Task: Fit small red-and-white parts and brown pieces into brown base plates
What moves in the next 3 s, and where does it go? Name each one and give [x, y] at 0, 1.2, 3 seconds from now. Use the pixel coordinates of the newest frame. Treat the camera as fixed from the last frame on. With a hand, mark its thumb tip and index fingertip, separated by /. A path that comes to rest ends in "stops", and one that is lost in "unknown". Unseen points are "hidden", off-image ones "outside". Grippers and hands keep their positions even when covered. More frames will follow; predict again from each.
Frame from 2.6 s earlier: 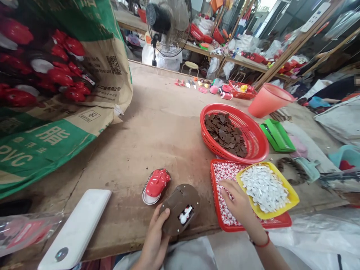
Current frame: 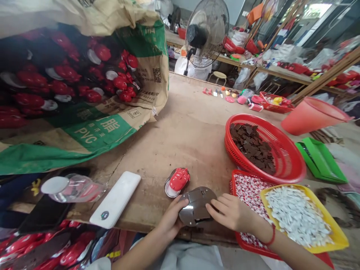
red toy with brown base plate: [177, 182] [177, 182] [177, 191]
right hand: [213, 211]/[207, 208] [211, 216]/[206, 210] [180, 209]/[176, 193]

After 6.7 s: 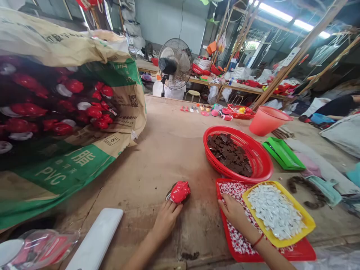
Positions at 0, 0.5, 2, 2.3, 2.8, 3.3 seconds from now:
red toy with brown base plate: [178, 194] [193, 219] [195, 215] [197, 216] [187, 212] [186, 214]
handful of small red-and-white parts: hidden [239, 204] [202, 209] [203, 209] [194, 210] [194, 211]
left hand: [176, 212]/[184, 208] [182, 214]/[181, 212] [190, 219]/[183, 215] [191, 220]/[184, 215] [180, 217]/[177, 213] [179, 213]/[175, 210]
right hand: [220, 199]/[219, 200] [236, 189]/[236, 201] [222, 195]/[223, 209] [220, 196]/[221, 212] [229, 197]/[232, 209] [252, 196]/[249, 193]

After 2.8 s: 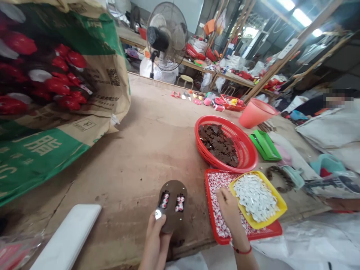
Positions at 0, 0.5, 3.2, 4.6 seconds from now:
red toy with brown base plate: [172, 206] [171, 208] [165, 214] [171, 253]
small brown cover piece: hidden hidden [206, 157] [168, 244]
small brown cover piece: hidden hidden [205, 165] [164, 203]
handful of small red-and-white parts: [180, 203] [180, 205] [172, 214] [184, 254]
left hand: [165, 212]/[162, 208] [163, 209]/[159, 206] [156, 219]/[150, 220] [171, 257]/[163, 251]
right hand: [217, 190]/[218, 201] [236, 187]/[233, 183] [208, 155]/[206, 158] [169, 232]/[165, 242]

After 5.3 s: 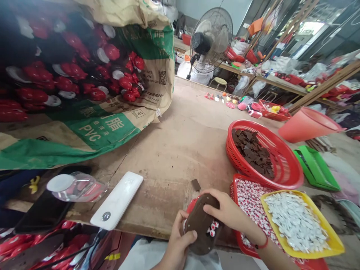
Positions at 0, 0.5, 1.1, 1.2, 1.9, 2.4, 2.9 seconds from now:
red toy with brown base plate: [201, 224] [177, 207] [182, 202] [183, 204] [186, 207] [188, 208] [186, 211]
small brown cover piece: [199, 218] [171, 200] [177, 196] [178, 197] [181, 200] [183, 201] [180, 203]
small brown cover piece: [196, 184] [196, 182] [203, 195] [201, 200] [196, 210] [196, 210] [192, 214]
handful of small red-and-white parts: [213, 228] [186, 207] [190, 203] [191, 205] hidden hidden hidden
left hand: [197, 230]/[189, 222] [170, 213]/[166, 210] [175, 209]/[170, 209] [177, 210]/[172, 209] [181, 212]/[174, 212] [181, 213]/[176, 212] [178, 218]/[172, 217]
right hand: [205, 206]/[200, 195] [197, 186]/[198, 184] [208, 191]/[200, 188] [204, 197]/[200, 195] [202, 203]/[198, 206] [200, 203]/[197, 192] [193, 204]/[195, 189]

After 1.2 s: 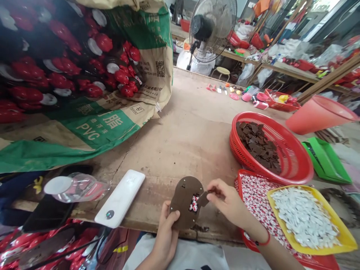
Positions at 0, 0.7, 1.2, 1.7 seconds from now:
red toy with brown base plate: [186, 202] [189, 205] [191, 206] [189, 210]
small brown cover piece: [204, 199] [199, 209] [199, 208] [196, 213]
left hand: [180, 209]/[175, 208] [184, 211]/[177, 211] [184, 212]/[179, 211] [181, 217]/[175, 216]
right hand: [207, 195]/[203, 193] [205, 201]/[201, 205] [203, 201]/[200, 190] [196, 203]/[198, 187]

